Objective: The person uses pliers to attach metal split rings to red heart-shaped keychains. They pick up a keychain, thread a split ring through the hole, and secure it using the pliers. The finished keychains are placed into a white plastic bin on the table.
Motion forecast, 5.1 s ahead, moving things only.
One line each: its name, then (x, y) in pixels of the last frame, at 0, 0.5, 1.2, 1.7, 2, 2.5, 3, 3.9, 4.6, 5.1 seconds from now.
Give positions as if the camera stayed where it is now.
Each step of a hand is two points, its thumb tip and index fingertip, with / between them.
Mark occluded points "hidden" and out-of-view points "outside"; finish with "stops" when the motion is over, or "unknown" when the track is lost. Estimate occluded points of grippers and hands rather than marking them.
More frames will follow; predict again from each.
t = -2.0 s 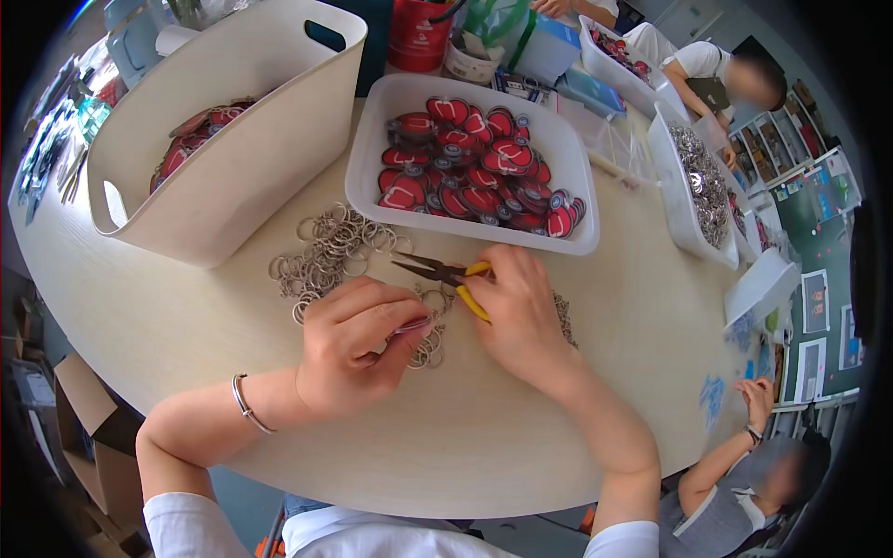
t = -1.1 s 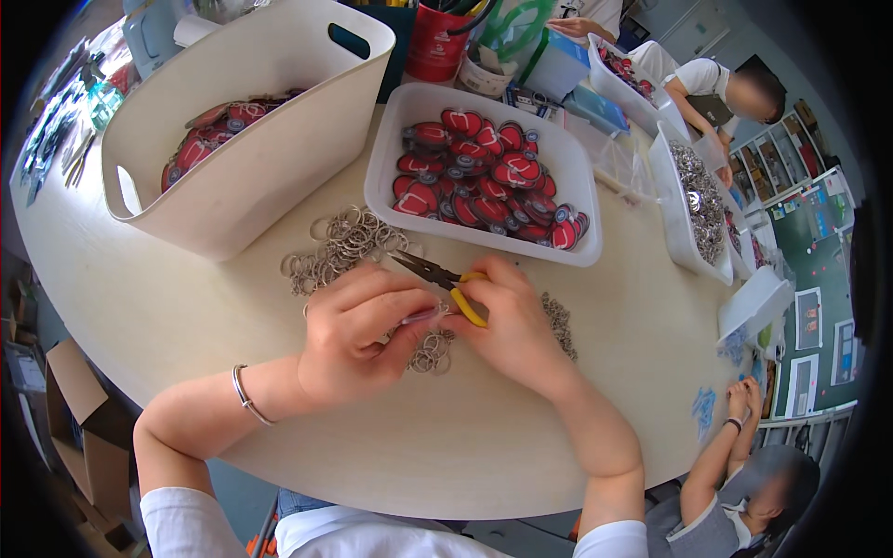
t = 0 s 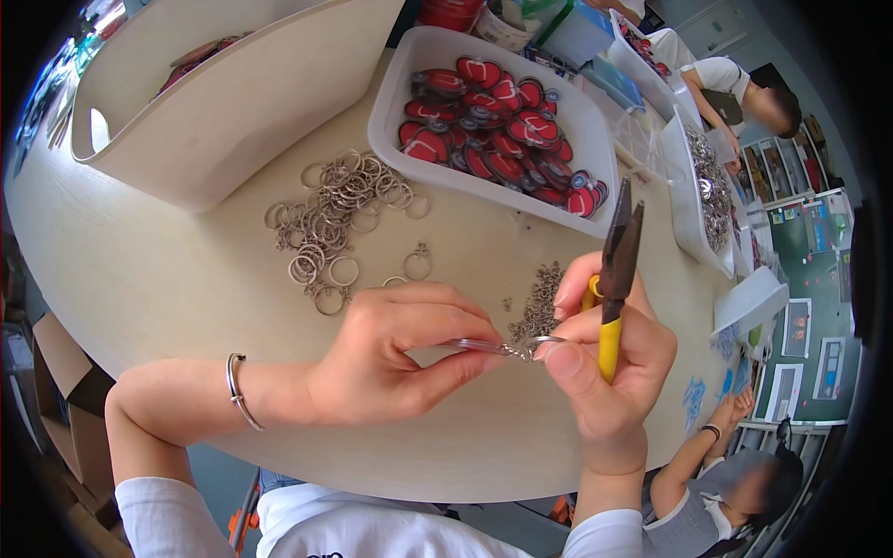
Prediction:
yellow-handled pliers: (615, 283) (626, 289) (639, 296) (637, 301) (639, 298) (598, 338) (568, 354) (553, 376) (542, 393) (508, 404)
red heart keychain charm: (474, 345) (474, 347) (473, 351) (479, 355) (480, 357) (455, 329) (450, 326) (429, 362) (429, 375) (430, 390)
right hand: (533, 357)/(543, 340) (537, 366)/(550, 344) (547, 371)/(560, 349) (543, 376)/(555, 353) (549, 373)/(562, 351) (545, 411)/(604, 360) (543, 393)/(601, 371) (525, 411)/(572, 393) (520, 413)/(582, 406) (503, 412)/(545, 413)

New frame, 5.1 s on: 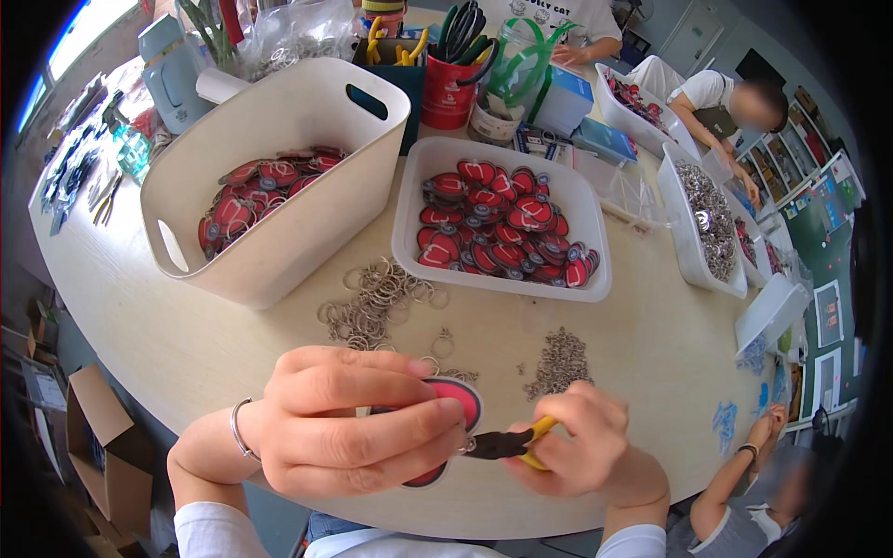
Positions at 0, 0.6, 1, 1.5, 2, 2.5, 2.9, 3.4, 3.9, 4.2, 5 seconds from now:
yellow-handled pliers: (512, 445) (537, 437) (537, 439) (506, 337) (519, 335) (503, 342) (509, 339) (516, 355) (510, 332) (511, 358) (509, 369)
red heart keychain charm: (435, 428) (431, 427) (433, 426) (228, 144) hidden hidden hidden hidden hidden hidden hidden
red heart keychain charm: hidden hidden hidden hidden hidden hidden (552, 220) (472, 356) (458, 355) (464, 364) (482, 396)
left hand: (429, 418)/(442, 424) (420, 421)/(436, 432) (430, 419)/(443, 431) (220, 150)/(220, 126) (271, 156)/(277, 101) (557, 277)/(565, 252) (537, 223)/(535, 211) (463, 368)/(462, 344) (453, 363)/(451, 340) (459, 373)/(457, 352) (488, 396)/(496, 385)
right hand: (509, 452)/(542, 450) (524, 447)/(571, 443) (524, 446)/(569, 441) (499, 372)/(515, 361) (535, 358)/(534, 349) (515, 372)/(521, 358) (520, 368)/(525, 352) (509, 375)/(514, 363) (517, 365)/(526, 350) (524, 380)/(530, 367) (510, 392)/(537, 387)

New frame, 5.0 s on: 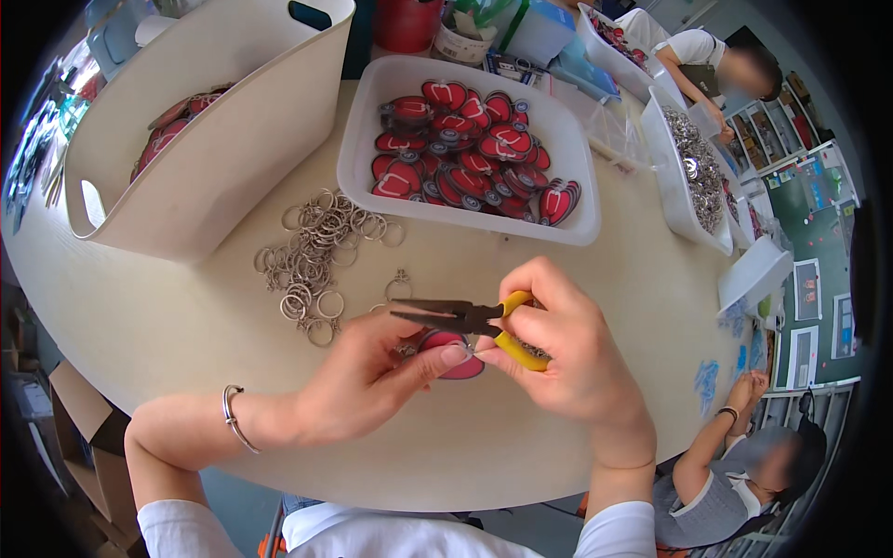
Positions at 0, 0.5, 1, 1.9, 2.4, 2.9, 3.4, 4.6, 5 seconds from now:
yellow-handled pliers: (481, 319) (505, 298) (499, 296) (490, 302) (510, 276) (470, 278) (582, 263) (620, 302) (567, 356)
red heart keychain charm: (449, 353) (434, 348) (431, 343) (429, 351) (418, 325) (397, 350) (435, 374) (437, 383) (407, 365)
metal split ring with chain: hidden hidden hidden hidden hidden hidden (502, 334) (519, 381) hidden
small metal jump ring: (472, 349) (458, 338) (467, 346) (462, 354) (442, 323) (433, 339) (467, 372) (471, 378) (452, 361)
left hand: (457, 353)/(466, 339) (447, 350)/(449, 336) (448, 362)/(446, 340) (435, 361)/(435, 348) (406, 313)/(414, 307) (396, 335)/(394, 338) (446, 382)/(442, 375) (450, 387)/(450, 379) (429, 372)/(419, 364)
right hand: (484, 349)/(518, 342) (462, 351)/(483, 333) (471, 350)/(487, 339) (467, 347)/(492, 335) (456, 330)/(473, 313) (442, 332)/(454, 321) (512, 337)/(527, 329) (522, 394)/(541, 367) (509, 427)/(544, 384)

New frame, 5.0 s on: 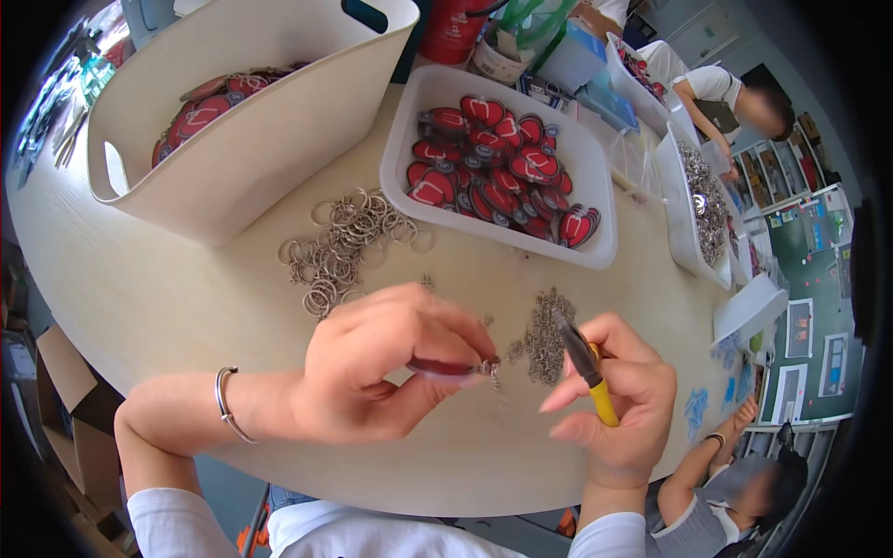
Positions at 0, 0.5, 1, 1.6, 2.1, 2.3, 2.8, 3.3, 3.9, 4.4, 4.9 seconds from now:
yellow-handled pliers: (589, 370) (552, 380) (561, 386) (525, 402) (529, 412) (521, 413) (518, 427) (509, 430) (504, 309) (610, 206) (601, 197)
red heart keychain charm: (446, 368) (439, 369) (445, 380) (438, 370) (427, 396) (423, 399) (427, 413) (423, 415) (202, 72) hidden hidden
small metal jump ring: (490, 367) (473, 374) (481, 391) (473, 378) (464, 411) (459, 418) (449, 433) (441, 432) hidden hidden hidden
left hand: (464, 377)/(462, 368) (435, 360)/(455, 355) (426, 359)/(463, 376) (410, 362)/(442, 361) (395, 393)/(439, 386) (401, 405)/(439, 395) (412, 419)/(448, 417) (406, 421)/(436, 423) (182, 106)/(183, 82) (215, 78)/(226, 6) (496, 267)/(520, 238)
right hand: (534, 431)/(564, 394) (521, 431)/(574, 401) (532, 425)/(591, 404) (500, 414)/(556, 428) (500, 457)/(545, 430) (496, 458)/(541, 430) (490, 455)/(542, 438) (485, 446)/(535, 445) (480, 365)/(502, 337) (575, 238)/(594, 223) (582, 246)/(595, 232)

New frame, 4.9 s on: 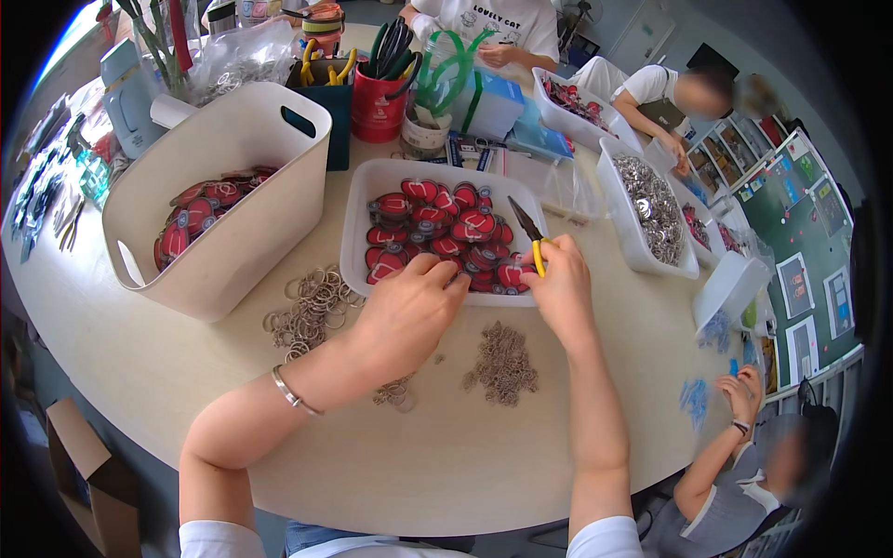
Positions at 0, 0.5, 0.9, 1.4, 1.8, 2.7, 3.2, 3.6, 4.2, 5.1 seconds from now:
yellow-handled pliers: (533, 233) (545, 245) (454, 332) (451, 364) (462, 328) (473, 319) (454, 359) (469, 329) (463, 330) (451, 331)
red heart keychain charm: (516, 273) (497, 284) (381, 325) (384, 372) (397, 375) (396, 372) (399, 366) (404, 372) (403, 372) (360, 333)
small metal jump ring: hidden hidden hidden hidden hidden (433, 357) (428, 364) (424, 370) (436, 374) (389, 333)
left hand: (439, 314)/(455, 286) (476, 301)/(480, 265) (387, 332)/(390, 328) (392, 384)/(393, 379) (403, 385)/(406, 379) (408, 378)/(416, 362) (420, 389)/(422, 379) (417, 390)/(421, 379) (412, 387)/(417, 368) (376, 347)/(368, 330)
right hand: (524, 280)/(533, 265) (508, 288)/(516, 285) (463, 357)/(464, 350) (472, 384)/(472, 372) (463, 365)/(465, 357) (438, 360)/(442, 351) (420, 380)/(429, 365) (423, 380)/(430, 369) (441, 376)/(450, 368) (425, 381)/(434, 370)

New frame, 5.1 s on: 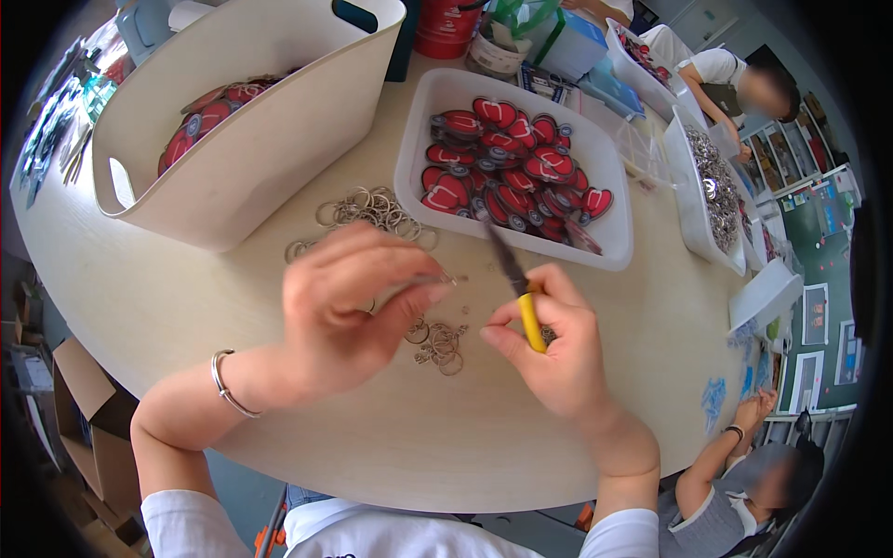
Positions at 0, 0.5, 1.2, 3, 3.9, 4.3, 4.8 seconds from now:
yellow-handled pliers: (520, 285) (483, 318) (588, 320) (599, 338) (623, 327) (591, 386) (562, 376)
red heart keychain charm: (423, 280) (424, 298) (481, 386) (501, 404) (496, 403) (483, 370) (462, 352)
metal split ring with chain: (448, 361) (473, 367) (530, 389) (526, 408) (547, 399) hidden hidden
small metal jump ring: (455, 280) (458, 299) (505, 381) (520, 396) (515, 398) (493, 374) (476, 362)
left hand: (434, 296)/(429, 275) (437, 313)/(435, 292) (479, 392)/(489, 383) (493, 408)/(500, 397) (490, 404)/(497, 394) (465, 373)/(481, 361) (438, 355)/(459, 342)
right hand: (482, 342)/(494, 329) (488, 366)/(498, 347) (533, 384)/(564, 359) (526, 415)/(562, 371) (547, 409)/(587, 366) (549, 460)/(596, 394) (544, 406)/(599, 398)

